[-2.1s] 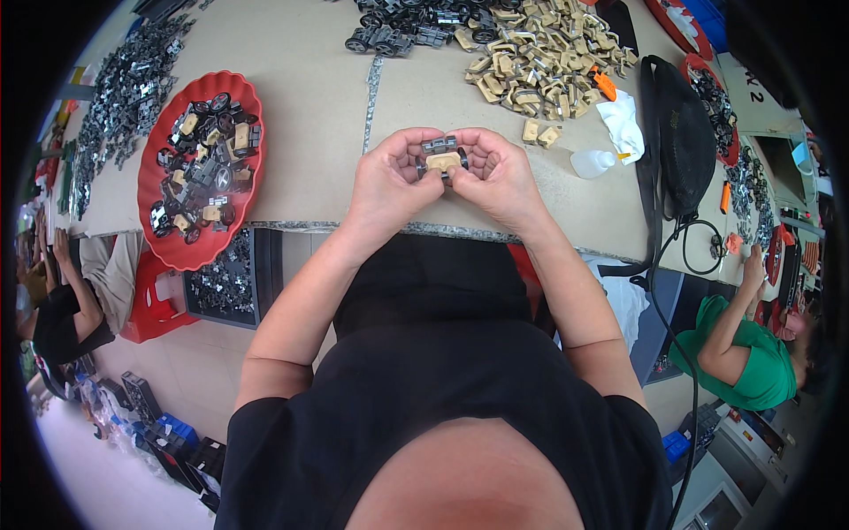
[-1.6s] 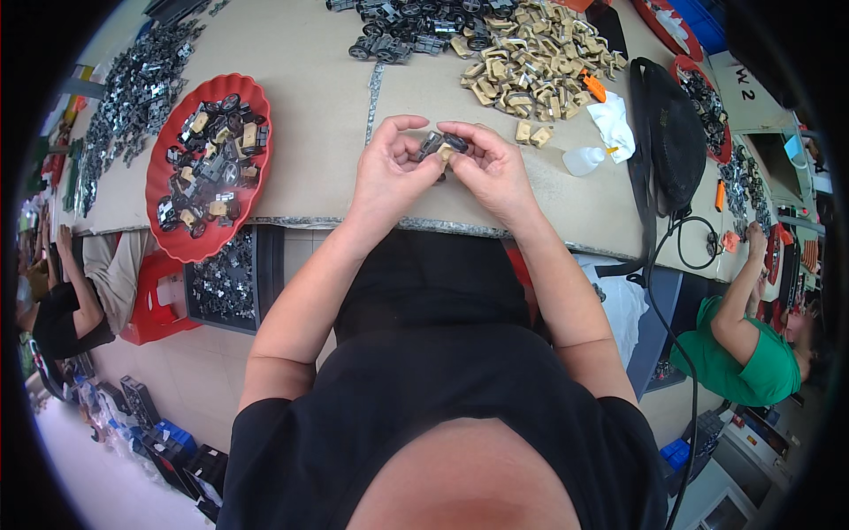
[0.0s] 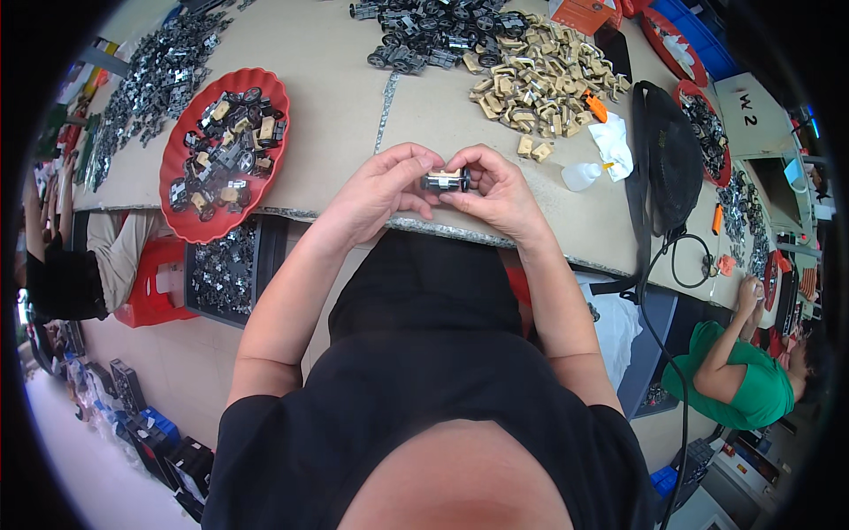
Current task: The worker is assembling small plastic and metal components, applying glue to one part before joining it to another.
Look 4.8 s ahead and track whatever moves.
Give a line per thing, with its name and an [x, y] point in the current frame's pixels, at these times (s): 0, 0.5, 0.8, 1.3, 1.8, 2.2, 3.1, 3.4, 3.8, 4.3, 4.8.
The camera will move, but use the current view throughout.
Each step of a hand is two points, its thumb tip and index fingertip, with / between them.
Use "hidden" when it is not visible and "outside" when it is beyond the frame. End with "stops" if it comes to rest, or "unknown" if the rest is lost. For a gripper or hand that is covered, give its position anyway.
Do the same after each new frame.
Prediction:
assembled toy car chassis with beige seat: [447, 180] [214, 133] hidden hidden hidden hidden hidden hidden hidden hidden hidden
white glue bottle with yellow nozzle: [581, 175] [581, 175] [581, 175] [580, 165] [538, 155] [546, 150] [528, 158] stops
beige plastic toy seat: [525, 146] [525, 146] [525, 146] [492, 138] [454, 131] [463, 143] stops
left hand: [426, 154]/[440, 163] [201, 143]/[202, 139] [370, 124]/[368, 106] [507, 152]/[524, 141] [438, 130]/[451, 119] [451, 144]/[461, 132] stops
right hand: [446, 199]/[450, 167] [447, 187]/[445, 148] [479, 173]/[489, 153] [568, 171]/[588, 159] [551, 154]/[543, 134] [545, 151]/[546, 136] [514, 160]/[525, 147] [511, 162]/[524, 147] stops

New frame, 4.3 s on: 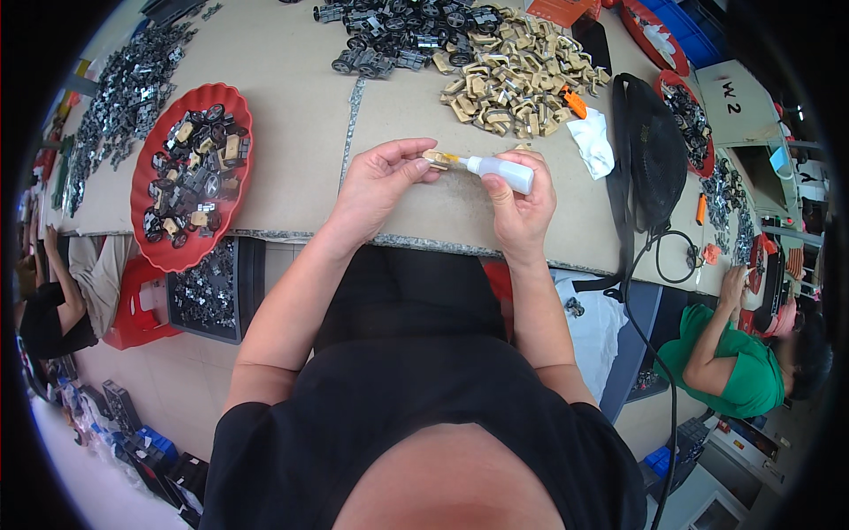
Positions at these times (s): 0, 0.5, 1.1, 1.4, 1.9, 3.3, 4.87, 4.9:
white glue bottle with yellow nozzle: [504, 172] [503, 173] [538, 154] [539, 160] stops
beige plastic toy seat: [435, 159] [433, 157] [433, 155] [440, 159] [479, 173] [475, 173] [465, 171] [466, 171]
gray toy chassis with black wheels: hidden hidden hidden hidden hidden [372, 112] [429, 170] [429, 171]
left hand: [425, 161]/[436, 144] [423, 160]/[431, 143] [417, 154]/[429, 140] [424, 158]/[435, 143] [461, 170]/[477, 155] [369, 141]/[382, 86] [420, 178]/[414, 167] [417, 176]/[414, 167]
right hand: [482, 176]/[502, 160] [480, 177]/[500, 161] [527, 157]/[540, 143] [526, 162]/[541, 146] [495, 176]/[470, 152] [493, 179]/[467, 155] [480, 177]/[469, 152] [480, 178]/[470, 152]

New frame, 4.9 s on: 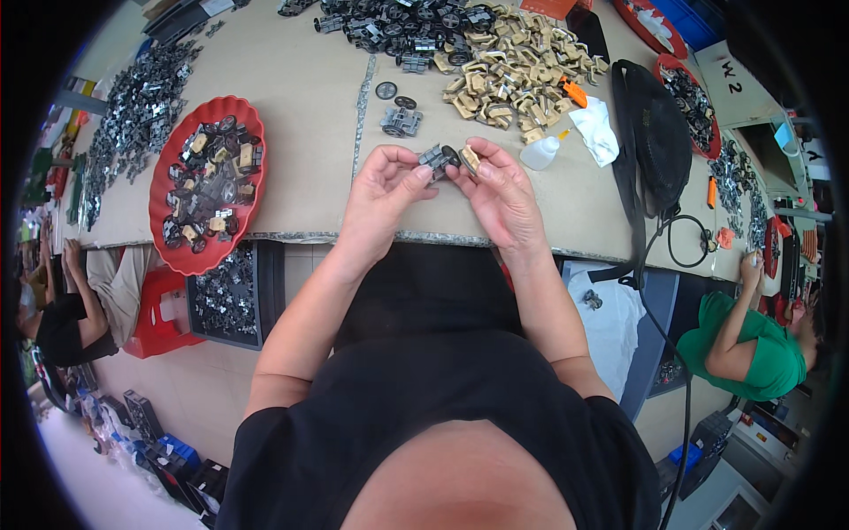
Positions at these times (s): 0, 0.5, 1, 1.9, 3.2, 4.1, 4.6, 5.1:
beige plastic toy seat: [470, 159] [466, 154] [456, 163] [457, 161] [439, 164] [446, 168] stops
left hand: [423, 167]/[420, 159] [429, 173]/[429, 148] [432, 174]/[429, 148] [440, 178]/[435, 149] [428, 179]/[423, 152] [432, 182]/[431, 152] [439, 182]/[440, 152] [432, 186]/[436, 155]
right hand: [484, 165]/[473, 141] [477, 163]/[468, 138] [460, 182]/[459, 149] [465, 175]/[457, 148] [455, 180]/[444, 168] [460, 184]/[451, 150] [465, 188]/[457, 153] [462, 189]/[459, 157]

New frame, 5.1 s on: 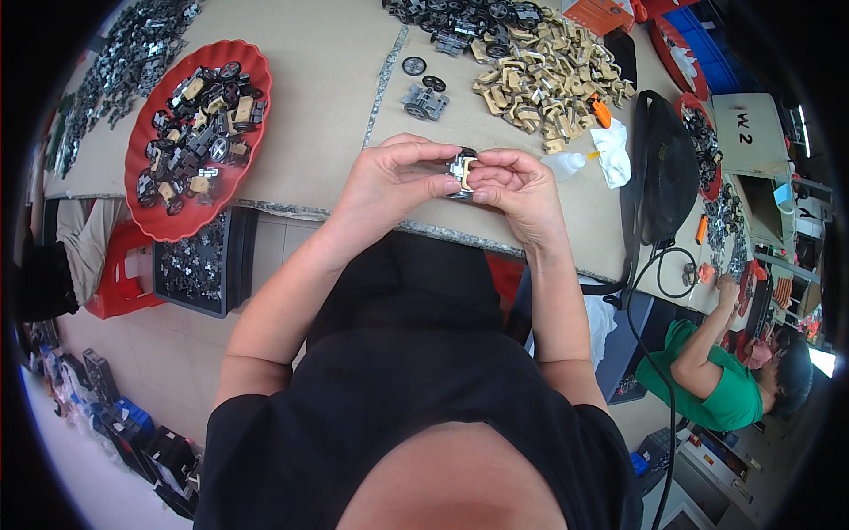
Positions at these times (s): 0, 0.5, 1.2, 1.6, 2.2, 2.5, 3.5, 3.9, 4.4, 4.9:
beige plastic toy seat: [467, 174] [460, 175] [457, 166] [463, 165] [454, 177] [454, 178] [463, 163] [458, 167] [454, 158] [457, 169]
gray toy chassis with black wheels: [459, 172] [454, 175] [451, 167] [456, 168] [449, 183] [449, 184] [460, 158] [456, 160] [452, 150] [454, 161]
left hand: [451, 184]/[460, 152] [444, 188]/[451, 157] [446, 184]/[446, 157] [441, 185]/[444, 160] [432, 186]/[447, 167] [435, 188]/[447, 169] [454, 175]/[461, 132] [453, 175]/[456, 140] [453, 168]/[448, 135] [457, 168]/[455, 145]
right hand: [477, 191]/[479, 157] [470, 193]/[472, 156] [463, 199]/[462, 159] [462, 197]/[463, 168] [457, 198]/[464, 177] [455, 198]/[465, 176] [467, 172]/[466, 138] [463, 178]/[460, 141] [466, 165]/[471, 134] [459, 170]/[458, 141]

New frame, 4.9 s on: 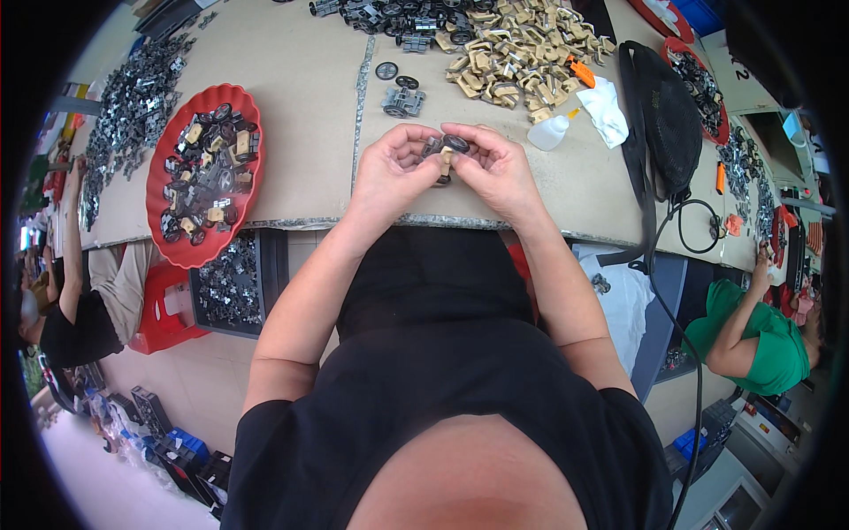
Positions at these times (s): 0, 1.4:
left hand: [444, 157]/[439, 136] [452, 88]/[456, 69]
right hand: [449, 158]/[442, 131] [532, 159]/[542, 144]

